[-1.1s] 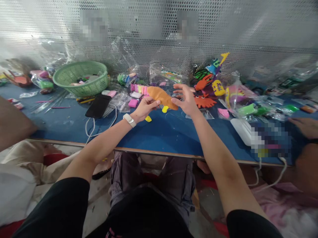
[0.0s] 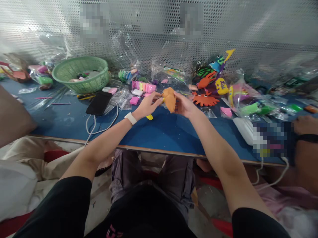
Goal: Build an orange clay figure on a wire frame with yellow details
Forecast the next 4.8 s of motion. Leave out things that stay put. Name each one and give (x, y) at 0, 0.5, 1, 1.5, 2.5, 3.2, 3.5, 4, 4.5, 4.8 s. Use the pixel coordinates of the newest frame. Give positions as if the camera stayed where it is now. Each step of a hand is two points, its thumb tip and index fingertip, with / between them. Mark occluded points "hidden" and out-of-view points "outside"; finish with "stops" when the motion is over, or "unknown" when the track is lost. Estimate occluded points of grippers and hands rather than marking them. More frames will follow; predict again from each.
orange clay figure on wire frame: (169, 100) (169, 100) (164, 100) (166, 94) (171, 86) (170, 87) (171, 87) (172, 87) (177, 91) (176, 92)
yellow clay fin piece: (163, 100) (161, 100) (158, 99) (155, 98) (157, 88) (155, 87) (156, 86) (157, 85) (160, 90) (160, 91)
left hand: (163, 98)/(161, 99) (163, 105)/(159, 106) (159, 108)/(160, 102) (162, 109)/(161, 97) (158, 87)/(156, 92) (158, 89)/(156, 93) (158, 90)/(157, 92) (158, 91)/(156, 90) (163, 96)/(160, 93) (164, 96)/(159, 94)
right hand: (171, 90)/(170, 99) (172, 88)/(170, 98) (164, 94)/(168, 97) (169, 92)/(171, 91) (171, 92)/(177, 83) (169, 96)/(177, 86) (170, 95)/(177, 83) (170, 94)/(176, 80) (165, 96)/(173, 84) (165, 96)/(173, 85)

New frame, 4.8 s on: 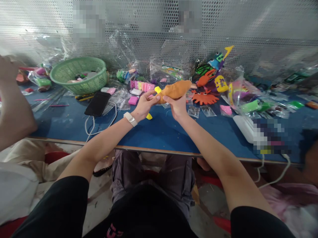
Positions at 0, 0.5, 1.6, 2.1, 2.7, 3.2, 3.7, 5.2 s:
left hand: (162, 95)/(158, 93) (161, 93)/(155, 96) (163, 97)/(156, 97) (163, 96)/(158, 97) (161, 97)/(157, 92) (162, 95)/(156, 96) (162, 95)/(156, 99) (159, 97)/(157, 99)
right hand: (163, 95)/(172, 84) (163, 95)/(173, 85) (164, 95)/(184, 83) (163, 96)/(179, 86) (162, 98)/(183, 80) (162, 97)/(183, 83) (161, 98)/(181, 83) (163, 97)/(175, 87)

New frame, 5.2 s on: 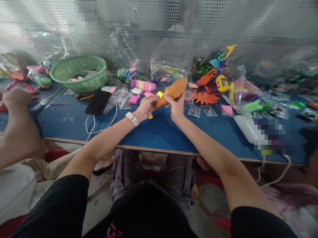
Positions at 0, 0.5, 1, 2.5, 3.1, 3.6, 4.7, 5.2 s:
yellow clay fin piece: (160, 95) (159, 93) (159, 93) (157, 94) (157, 95) (158, 95) (157, 90) (159, 88)
left hand: (159, 96)/(157, 99) (163, 96)/(158, 98) (163, 97)/(159, 99) (166, 101)/(163, 100) (166, 101)/(162, 103) (166, 98)/(163, 101) (162, 95)/(160, 96) (162, 97)/(162, 94)
right hand: (164, 96)/(176, 87) (164, 97)/(178, 82) (162, 97)/(179, 82) (166, 97)/(175, 79) (164, 96)/(174, 82) (164, 97)/(174, 81) (162, 98)/(179, 79) (164, 94)/(181, 81)

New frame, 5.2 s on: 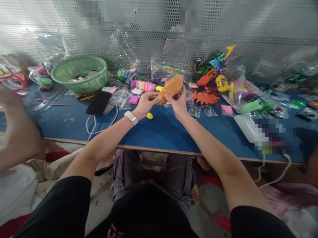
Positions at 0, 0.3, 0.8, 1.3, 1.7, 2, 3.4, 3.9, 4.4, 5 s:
orange clay figure on wire frame: (171, 89) (170, 88) (169, 89) (169, 88) (169, 88) (168, 88) (163, 113) stops
yellow clay fin piece: (159, 88) (158, 88) (157, 88) (156, 88) (155, 88) (155, 89) (159, 121) stops
left hand: (163, 97)/(162, 94) (162, 96)/(161, 94) (162, 95)/(159, 94) (160, 93)/(157, 94) (160, 93)/(157, 94) (159, 92)/(155, 95) (155, 95)/(156, 98) (152, 96)/(155, 98) (146, 107)/(149, 107) (151, 116)/(150, 113)
right hand: (164, 94)/(181, 82) (162, 97)/(180, 82) (169, 89)/(180, 82) (167, 91)/(177, 81) (165, 92)/(181, 81) (164, 93)/(179, 82) (166, 103)/(170, 98) unknown

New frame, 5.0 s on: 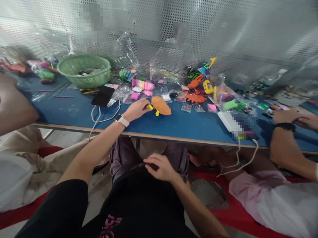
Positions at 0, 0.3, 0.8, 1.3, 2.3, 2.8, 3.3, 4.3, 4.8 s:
small yellow clay lump: (150, 107) (155, 90) (156, 94) (139, 82) hidden hidden hidden hidden (143, 110)
tiny yellow clay bit: hidden hidden hidden (207, 77) (178, 93) hidden hidden (175, 102) (173, 103)
left hand: (150, 109)/(150, 107) (157, 93)/(156, 94) (157, 96)/(158, 96) (137, 85)/(140, 86) (150, 95)/(145, 102) (149, 95)/(144, 102) (149, 97)/(146, 102) (149, 106)/(146, 107) (147, 107)/(147, 107)
right hand: (146, 161)/(143, 159) (159, 100)/(156, 91) (159, 97)/(156, 96) (208, 77)/(205, 77) (176, 87)/(175, 91) (172, 88)/(170, 88) (173, 87)/(167, 91) (170, 109)/(167, 107) (165, 111)/(166, 109)

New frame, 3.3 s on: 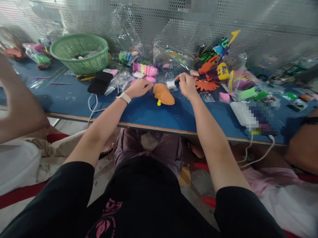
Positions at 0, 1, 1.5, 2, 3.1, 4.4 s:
orange clay figure on wire frame: (163, 94) (164, 94) (162, 93) (160, 83) (156, 82) (130, 66)
yellow clay fin piece: (159, 102) (159, 103) (156, 101) (154, 89) (150, 89) (124, 74)
left hand: (151, 85)/(148, 91) (151, 95)/(147, 97) (148, 97)/(148, 97) (149, 84)/(148, 87) (160, 85)/(158, 76) (132, 64)/(131, 62)
right hand: (179, 72)/(173, 78) (175, 99)/(171, 97) (168, 102)/(169, 99) (163, 89)/(166, 93) (162, 87)/(164, 89) unknown

